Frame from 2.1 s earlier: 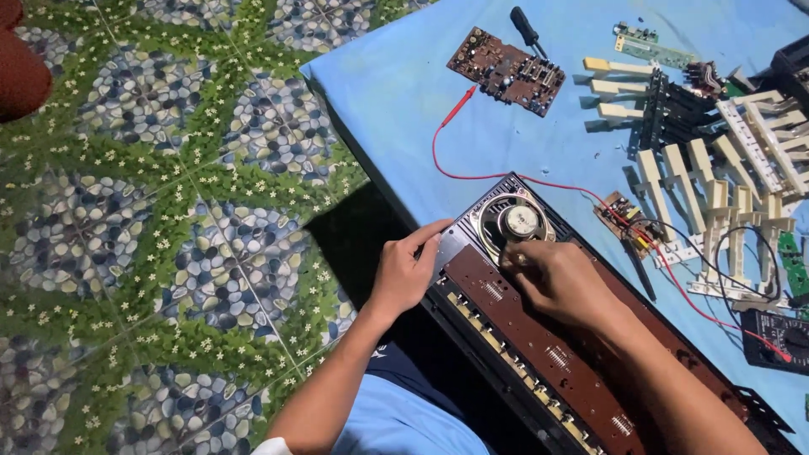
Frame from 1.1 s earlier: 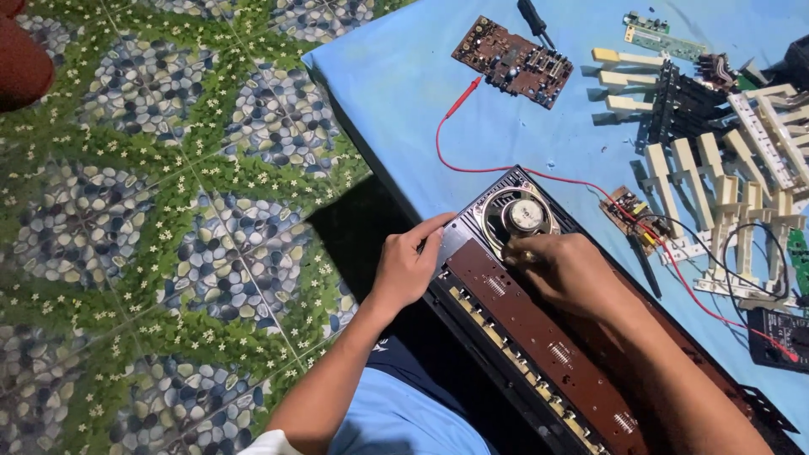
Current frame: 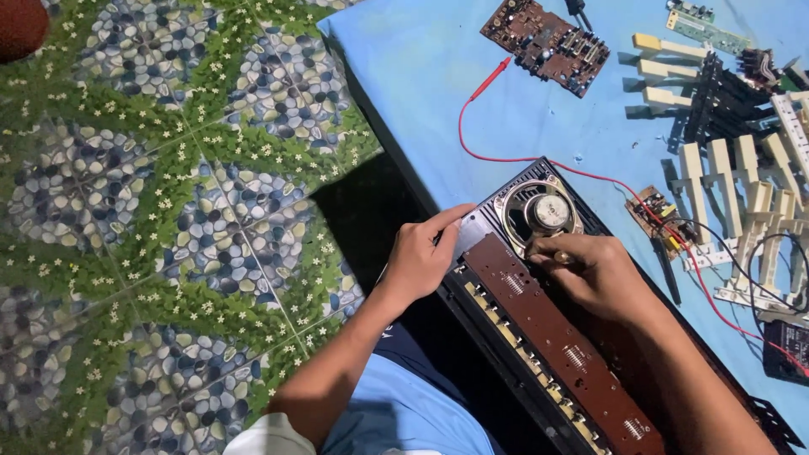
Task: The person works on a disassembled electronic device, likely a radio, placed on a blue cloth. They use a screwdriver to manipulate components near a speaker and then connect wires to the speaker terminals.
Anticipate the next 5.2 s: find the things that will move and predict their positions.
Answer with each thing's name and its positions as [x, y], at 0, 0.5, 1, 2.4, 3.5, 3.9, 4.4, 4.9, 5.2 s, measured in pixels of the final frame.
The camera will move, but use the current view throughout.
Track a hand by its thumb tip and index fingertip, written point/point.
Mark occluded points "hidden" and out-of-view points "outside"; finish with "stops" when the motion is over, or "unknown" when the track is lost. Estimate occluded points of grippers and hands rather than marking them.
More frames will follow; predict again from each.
slim metal screwdriver: [557, 257] [561, 258] [556, 257] [571, 230] [565, 235] [629, 223] [599, 235] stops
left hand: [449, 227]/[474, 207] [447, 228]/[473, 207] [448, 227]/[472, 209] [514, 274]/[524, 252] [514, 266]/[516, 257] [512, 268]/[507, 252] [512, 267]/[507, 253] stops
right hand: [548, 262]/[533, 241] [548, 264]/[536, 244] [547, 265]/[530, 243] [534, 251]/[568, 255] [529, 257]/[567, 257] [616, 235]/[601, 228] [575, 242]/[583, 210] stops

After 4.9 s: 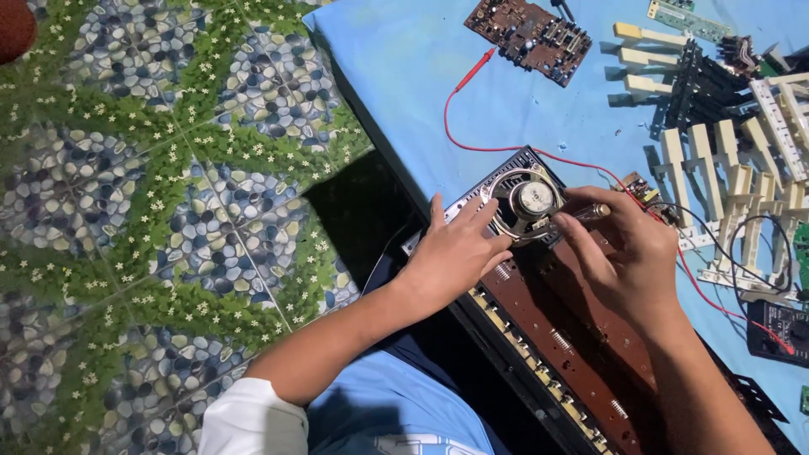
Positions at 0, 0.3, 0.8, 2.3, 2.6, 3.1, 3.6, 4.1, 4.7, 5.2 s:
slim metal screwdriver: [588, 212] [586, 211] [587, 209] [561, 213] [549, 211] [548, 218] [541, 220] stops
left hand: [505, 253]/[496, 241] [505, 253]/[495, 241] [506, 250]/[496, 241] [501, 254]/[513, 226] [485, 247]/[495, 199] [475, 245]/[489, 220] stops
right hand: [562, 221]/[576, 188] [561, 219]/[576, 187] [560, 216]/[575, 186] [542, 222]/[557, 189] [554, 228]/[550, 198] [539, 232]/[557, 210] [552, 250]/[547, 225] [556, 251]/[556, 220] [553, 253]/[553, 221] [542, 249]/[547, 216]

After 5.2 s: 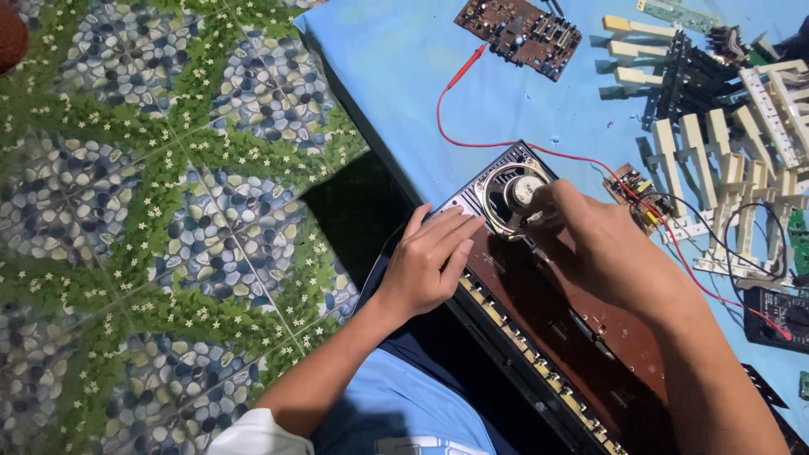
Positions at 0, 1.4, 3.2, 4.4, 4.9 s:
slim metal screwdriver: [536, 217] [536, 209] hidden outside outside
right hand: [538, 246]/[541, 212] [545, 238]/[526, 183] outside outside outside

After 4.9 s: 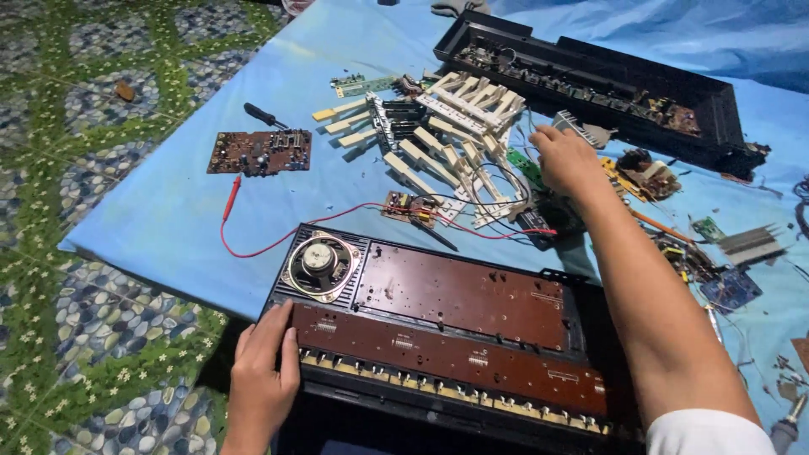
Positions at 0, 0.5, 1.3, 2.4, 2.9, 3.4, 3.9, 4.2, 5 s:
thin white wire: [530, 126] [561, 137] [647, 70] [408, 323] [402, 334] [414, 356] [423, 366] [435, 393] [434, 405]
left hand: [291, 336]/[289, 304] [293, 340]/[284, 303] [355, 265]/[312, 207] [375, 250]/[361, 223] [363, 280]/[367, 254] [364, 300]/[394, 286] [318, 318]/[387, 291] [350, 333]/[375, 294] [348, 325]/[384, 339]
right hand: [546, 158]/[535, 138] [579, 144]/[577, 140] [699, 15]/outside [463, 283]/[451, 267] [448, 299]/[439, 290] [404, 310]/[393, 301] [395, 330]/[382, 313] [395, 336]/[385, 320] [385, 340]/[375, 323]

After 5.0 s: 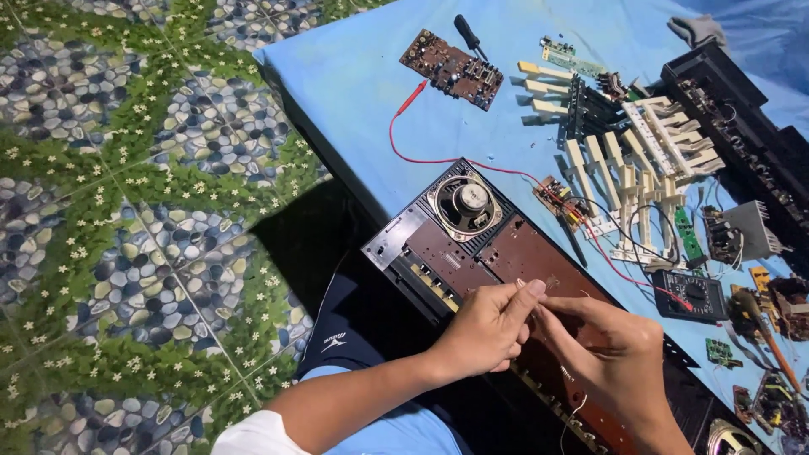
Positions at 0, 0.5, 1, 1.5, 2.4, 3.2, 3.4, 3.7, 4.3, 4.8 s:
thin white wire: [583, 399] [586, 396] [589, 386] [590, 390] [584, 407] [595, 386] [595, 383] [592, 404] stops
left hand: [536, 288]/[543, 318] [533, 290]/[549, 298] [530, 298]/[528, 304] [526, 301]/[522, 303] [518, 284]/[511, 293] [505, 264]/[492, 282] [488, 253]/[475, 268] [447, 227]/[435, 228] [438, 238]/[430, 228] [437, 239]/[429, 229]
right hand: [547, 320]/[547, 300] [541, 312]/[543, 295] [548, 298]/[551, 272] [541, 304]/[538, 287] [520, 312]/[524, 282] [510, 274]/[506, 263] [512, 254]/[509, 244] [506, 244]/[502, 234] stops

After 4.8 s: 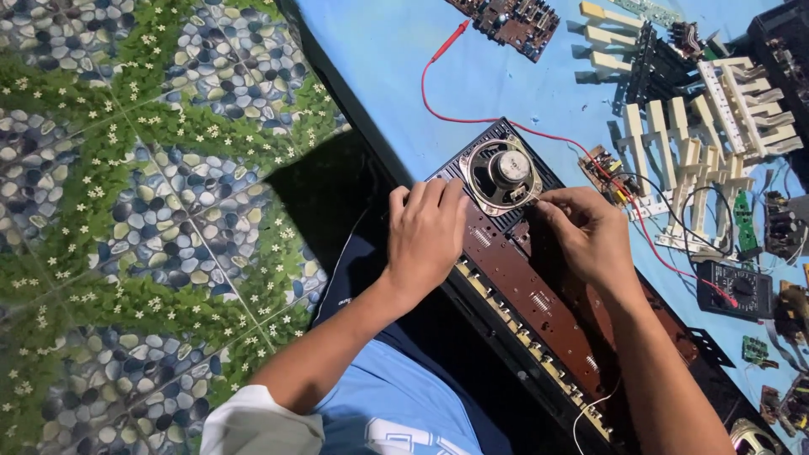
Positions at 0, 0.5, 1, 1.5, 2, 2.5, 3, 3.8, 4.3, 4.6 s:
thin white wire: [612, 392] [612, 392] [607, 394] [604, 396] [604, 395] [600, 394] [599, 394] [592, 397] stops
right hand: [542, 207]/[539, 197] [540, 208]/[537, 199] [542, 209]/[540, 197] [541, 214]/[538, 185] [536, 209]/[531, 190] [529, 204]/[531, 197] [534, 199]/[529, 190] [529, 198]/[533, 194] [523, 207]/[528, 198] [523, 206]/[522, 198]

